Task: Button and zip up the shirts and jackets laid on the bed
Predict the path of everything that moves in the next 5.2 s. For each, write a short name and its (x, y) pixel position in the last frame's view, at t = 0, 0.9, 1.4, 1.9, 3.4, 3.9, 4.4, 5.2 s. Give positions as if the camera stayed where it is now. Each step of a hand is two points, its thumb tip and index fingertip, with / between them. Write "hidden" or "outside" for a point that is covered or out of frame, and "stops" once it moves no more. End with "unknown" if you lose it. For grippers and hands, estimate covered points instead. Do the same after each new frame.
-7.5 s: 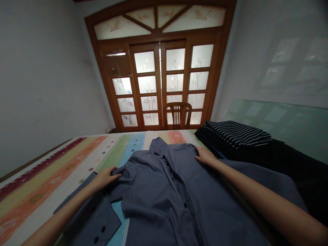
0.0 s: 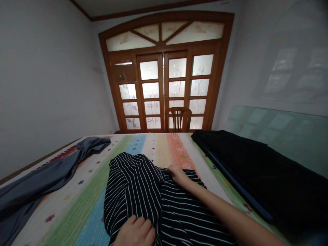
black shirt with white stripes: (154, 204) (155, 209) (149, 200) (148, 188) (177, 193) (173, 190) stops
left hand: (143, 225)/(146, 233) (107, 186)/(107, 181) (140, 186)/(144, 173) (128, 163)/(131, 162) unknown

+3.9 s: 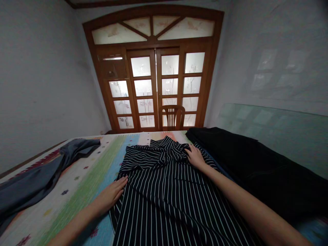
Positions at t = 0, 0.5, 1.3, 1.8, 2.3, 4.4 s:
left hand: (123, 190)/(129, 181) (152, 214)/(149, 222) outside unknown
right hand: (189, 155)/(184, 150) outside outside outside outside outside

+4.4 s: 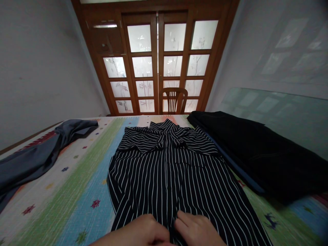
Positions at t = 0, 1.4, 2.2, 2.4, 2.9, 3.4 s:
right hand: (168, 241)/(179, 235) (180, 232)/(186, 241) (183, 233)/(192, 244) (188, 242)/outside outside (185, 241)/outside

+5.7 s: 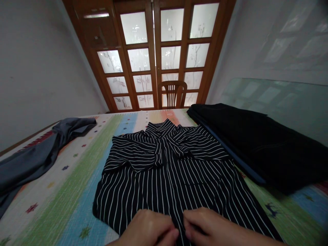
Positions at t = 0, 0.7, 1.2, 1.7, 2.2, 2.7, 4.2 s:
black shirt with white stripes: (168, 179) (169, 180) (169, 180) (169, 180) (169, 180) (169, 180) (171, 194)
left hand: (176, 235)/outside (180, 210)/(173, 220) (177, 224)/(170, 228) (175, 210)/(164, 220) (178, 223)/(166, 231) (174, 216)/(163, 225) (169, 232)/outside
right hand: (189, 232)/(193, 239) (181, 235)/(186, 234) (182, 235)/outside (185, 227)/outside (186, 234)/(196, 237) (187, 226)/(195, 238) (184, 240)/(186, 227)

